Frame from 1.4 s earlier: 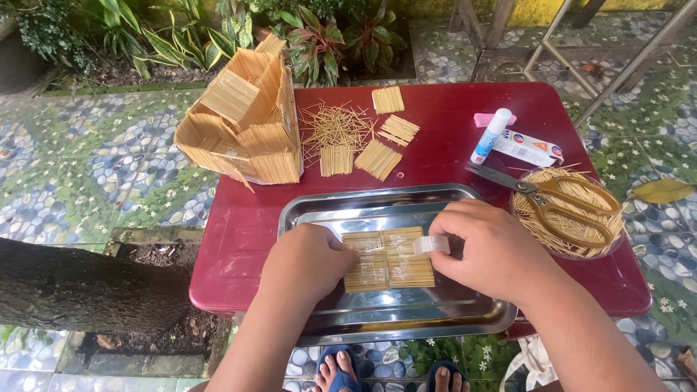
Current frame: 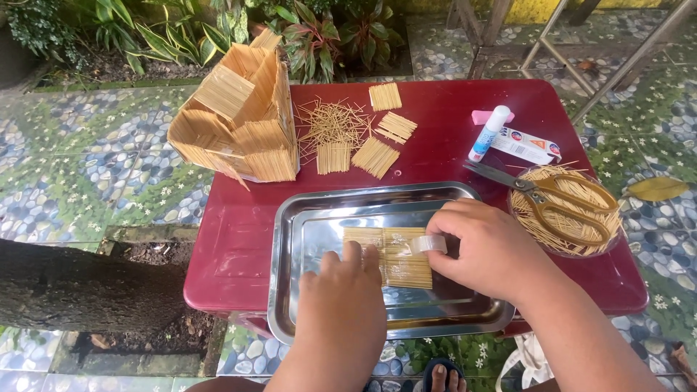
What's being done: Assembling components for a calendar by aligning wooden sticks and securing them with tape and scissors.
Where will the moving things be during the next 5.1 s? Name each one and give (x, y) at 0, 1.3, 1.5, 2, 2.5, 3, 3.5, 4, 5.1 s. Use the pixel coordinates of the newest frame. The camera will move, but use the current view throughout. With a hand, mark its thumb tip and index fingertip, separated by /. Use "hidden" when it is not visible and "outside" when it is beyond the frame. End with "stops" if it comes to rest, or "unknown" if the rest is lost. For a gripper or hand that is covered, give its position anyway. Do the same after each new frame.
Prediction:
taped wooden stick panel: (390, 257) (400, 254) (401, 254) (404, 254) (402, 251) (403, 250) (404, 250) stops
left hand: (367, 289)/(367, 247) (395, 264)/(391, 239) (396, 264)/(393, 242) (388, 262)/(391, 248) (384, 242)/(385, 244) (382, 242)/(382, 241) (385, 241)/(383, 241) stops
right hand: (435, 253)/(444, 252) (434, 250)/(438, 246) (433, 250)/(438, 246) (433, 250)/(440, 249) (431, 252)/(441, 251) (434, 251)/(442, 247) (436, 252)/(439, 246) (438, 249)/(441, 243) (437, 243)/(441, 236)

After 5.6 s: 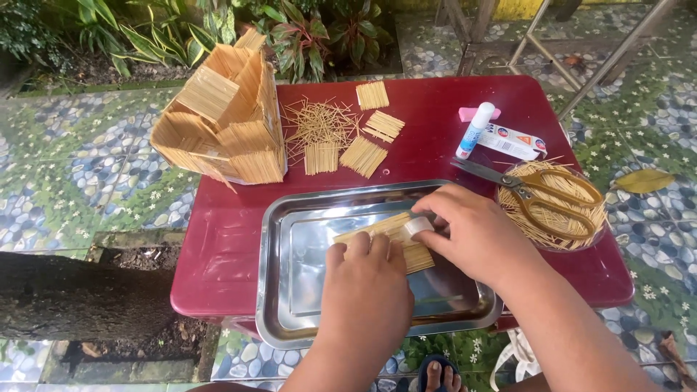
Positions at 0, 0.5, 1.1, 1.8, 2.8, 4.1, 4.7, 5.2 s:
taped wooden stick panel: (390, 240) (394, 242) (385, 239) (378, 255) (375, 257) (387, 252) (388, 251) (400, 253)
small roll of clear tape: (418, 226) (408, 223) (383, 212) (383, 212) (377, 206) (374, 200) (365, 189) (356, 186)
yellow-handled scissors: (527, 191) (527, 191) (527, 191) (526, 183) (532, 180) (459, 232) (447, 231) (474, 209)
left hand: (401, 284)/(392, 254) (398, 281)/(384, 267) (395, 266)/(378, 254) (349, 235)/(362, 222) (382, 209)/(373, 222) (378, 204)/(366, 219) (370, 194)/(359, 211) (361, 189)/(351, 211)
right hand: (420, 234)/(417, 215) (414, 231)/(411, 206) (484, 194)/(471, 186) (543, 202)/(547, 173) (553, 191)/(557, 178) (469, 252)/(499, 247) (449, 260)/(490, 249) (468, 236)/(501, 242)

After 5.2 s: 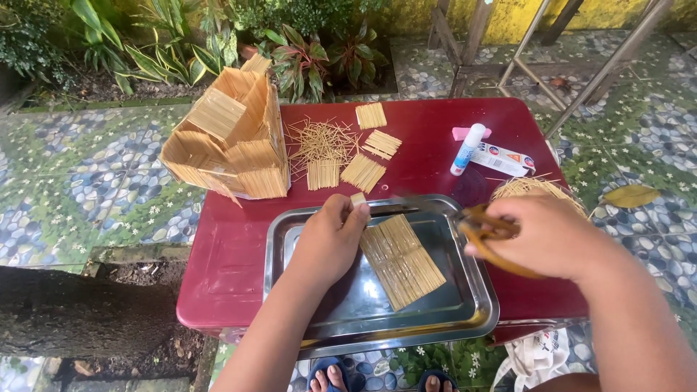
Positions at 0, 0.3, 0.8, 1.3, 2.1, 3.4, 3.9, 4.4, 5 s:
small roll of clear tape: (358, 201) (341, 242) (337, 242) (337, 246) hidden (471, 198) stops
yellow-handled scissors: (470, 223) (548, 169) (557, 196) (530, 198) (533, 205) stops
left hand: (364, 205)/(353, 225) (344, 254)/(335, 256) (337, 256)/(333, 254) (334, 258)/(333, 228) (404, 260)/(393, 227) (398, 280)/(364, 229) (398, 285)/(369, 242) (393, 280)/(373, 243) (380, 277)/(364, 257)
right hand: (465, 249)/(496, 255) (541, 175)/(557, 209) (541, 200)/(573, 240) (523, 198)/(536, 214) (405, 270)/(380, 248) (407, 258)/(406, 228) (406, 264)/(384, 254) (395, 263)/(380, 246) (417, 247)/(414, 247)

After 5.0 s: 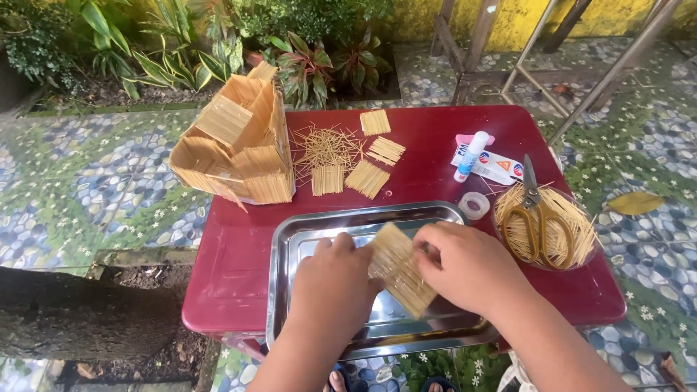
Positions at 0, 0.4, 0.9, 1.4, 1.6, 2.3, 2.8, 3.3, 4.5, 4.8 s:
taped wooden stick panel: (401, 270) (402, 270) (397, 269) (399, 269) (396, 268) (397, 269) (398, 268) (397, 267) (395, 294) (388, 293)
left hand: (382, 283)/(366, 262) (390, 285)/(388, 246) (412, 293)/(381, 237) (413, 303)/(385, 247) (409, 306)/(384, 247) (406, 310)/(387, 248) (410, 314)/(386, 247) (411, 305)/(383, 242) (386, 337)/(367, 265) (364, 297)/(369, 253)
right hand: (419, 253)/(416, 253) (420, 256)/(407, 241) (414, 273)/(398, 238) (411, 291)/(401, 248) (405, 296)/(401, 250) (400, 299)/(399, 253) (402, 299)/(401, 254) (408, 288)/(398, 252) (407, 266)/(397, 239) (409, 251)/(397, 227)

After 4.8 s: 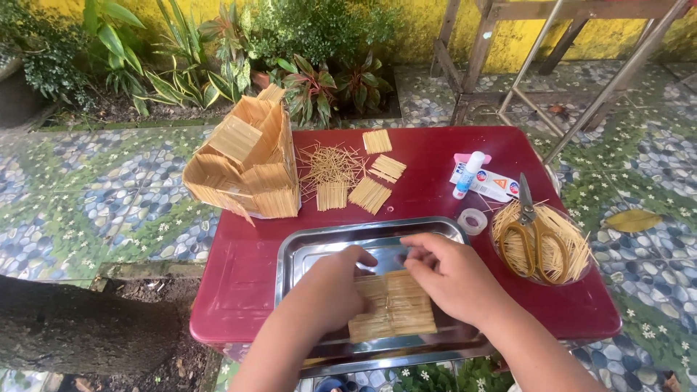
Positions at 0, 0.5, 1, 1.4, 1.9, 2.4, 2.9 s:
taped wooden stick panel: (391, 305) (412, 280) (407, 282) (410, 282) (409, 282) (408, 283) (400, 273)
left hand: (367, 308)/(372, 266) (376, 235)/(379, 263) (378, 233)/(388, 268) (384, 235)/(398, 259) (398, 243)/(397, 253) (396, 243)/(397, 249) (382, 236)/(387, 237)
right hand: (411, 264)/(399, 242) (443, 222)/(433, 247) (437, 225)/(420, 250) (434, 225)/(417, 250) (435, 228)/(426, 251) (419, 243)/(421, 252) (406, 256)/(395, 240)

